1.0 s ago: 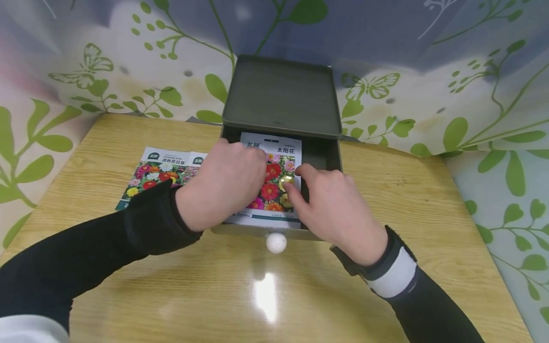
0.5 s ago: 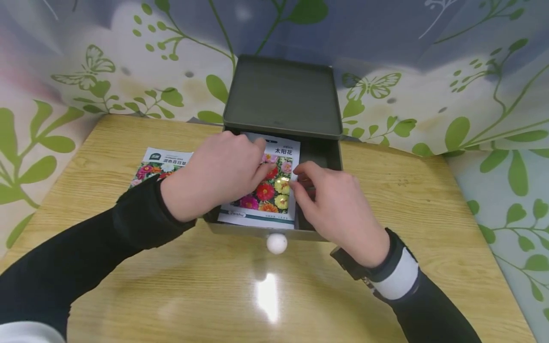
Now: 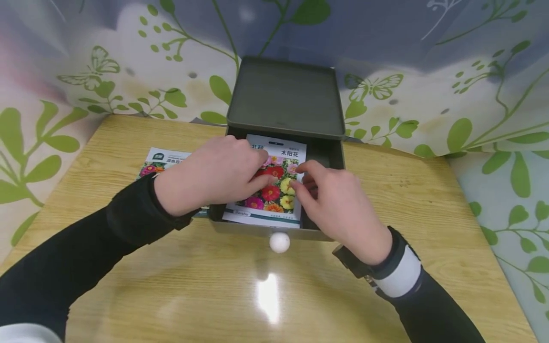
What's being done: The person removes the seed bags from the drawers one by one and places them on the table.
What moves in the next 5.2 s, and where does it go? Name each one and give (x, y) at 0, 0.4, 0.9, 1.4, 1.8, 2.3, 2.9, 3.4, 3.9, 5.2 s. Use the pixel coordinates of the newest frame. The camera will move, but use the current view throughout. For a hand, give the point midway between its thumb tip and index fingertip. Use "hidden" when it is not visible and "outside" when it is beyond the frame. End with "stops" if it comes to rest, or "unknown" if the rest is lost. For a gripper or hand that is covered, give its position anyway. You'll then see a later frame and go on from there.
white seed packet with red, pink and yellow flowers: (269, 183) (268, 182) (275, 180) (281, 175) (286, 173) (276, 180) (252, 182) (195, 183) (137, 169) (108, 177)
left hand: (263, 180) (263, 180) (270, 178) (267, 169) (263, 167) (250, 167) (229, 167) (175, 162) (121, 151) (105, 161)
right hand: (293, 181) (298, 175) (306, 170) (319, 160) (324, 160) (315, 178) (301, 196) (269, 218) (270, 223) (273, 220)

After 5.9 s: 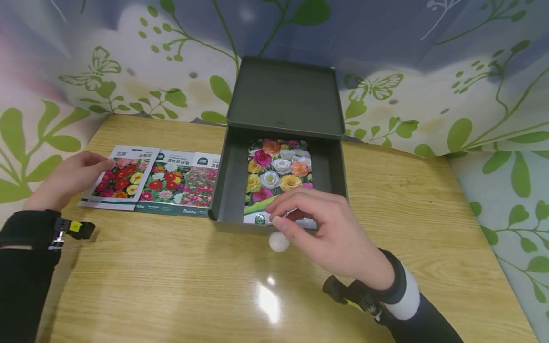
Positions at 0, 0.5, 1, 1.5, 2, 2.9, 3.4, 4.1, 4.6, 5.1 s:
lisianthus seed packet with rose-like flowers: (279, 179) (279, 179) (279, 179) (278, 184) (279, 184) (289, 186) (284, 186) stops
left hand: (115, 161) (135, 148) (201, 153) (253, 186) (252, 194) (266, 198) (265, 192) (272, 175) (258, 186) (256, 189)
right hand: (275, 221) (277, 220) (300, 178) (296, 176) (299, 179) (291, 183) (288, 185) (285, 191) (299, 179) (294, 180)

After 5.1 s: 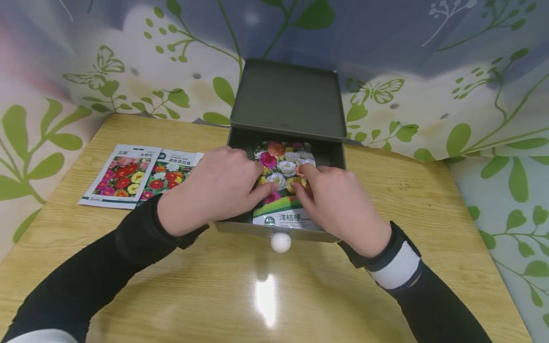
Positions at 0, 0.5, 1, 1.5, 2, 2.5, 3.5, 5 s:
lisianthus seed packet with rose-like flowers: (285, 184) (282, 181) (279, 181) (280, 179) (283, 179) (279, 189) (186, 169) (94, 172)
left hand: (260, 190) (275, 171) (269, 160) (260, 147) (258, 163) (251, 171) (158, 161) (68, 160)
right hand: (297, 181) (293, 181) (293, 179) (301, 169) (311, 171) (312, 187) (272, 220) (279, 221)

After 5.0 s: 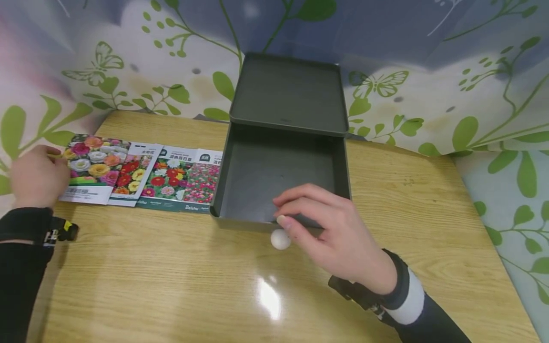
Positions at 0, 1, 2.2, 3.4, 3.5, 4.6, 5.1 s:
dark green drawer with white knob: (284, 180) (284, 180) (284, 180) (281, 181) (281, 180) (283, 161) (285, 151)
left hand: (69, 158) (75, 159) (241, 105) (250, 107) stops
right hand: (278, 218) (278, 219) (270, 228) (280, 238) (279, 236) (275, 194) (278, 172)

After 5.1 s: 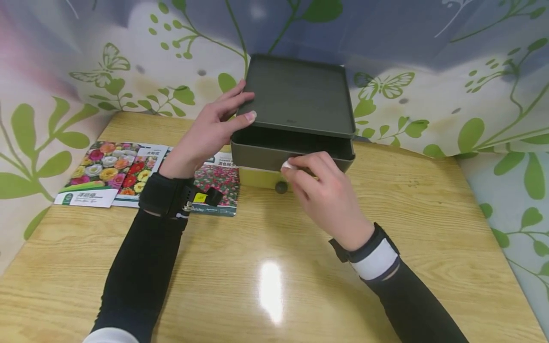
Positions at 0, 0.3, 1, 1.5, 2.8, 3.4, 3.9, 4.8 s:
dark green drawer with white knob: (292, 152) (293, 145) stops
white drawer with yellow-green knob: hidden (279, 163) (279, 163) (279, 163) (279, 163) (284, 164) (288, 172) (287, 183)
right hand: (285, 174) (287, 161) (287, 154) (288, 153) (283, 171) (285, 175) (286, 188) (285, 216)

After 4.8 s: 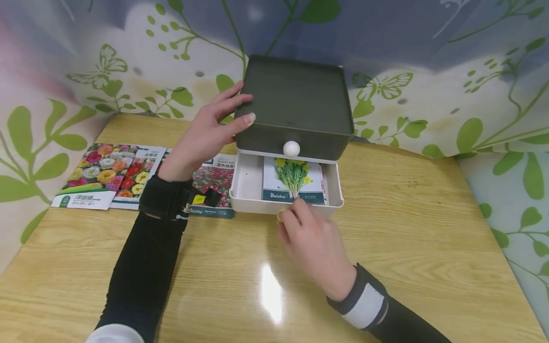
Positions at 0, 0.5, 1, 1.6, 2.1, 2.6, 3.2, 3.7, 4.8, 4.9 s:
white drawer with yellow-green knob: (286, 185) (286, 193) (284, 200) stops
seed packet with yellow dandelions: (293, 179) (293, 179) (293, 179) (293, 179) (293, 179) (293, 179) (293, 179) (293, 179) (294, 195) (293, 195)
right hand: (284, 217) (283, 236) (281, 251) (281, 253) (277, 249) (274, 257) (310, 194) (313, 186) (306, 198) (306, 194)

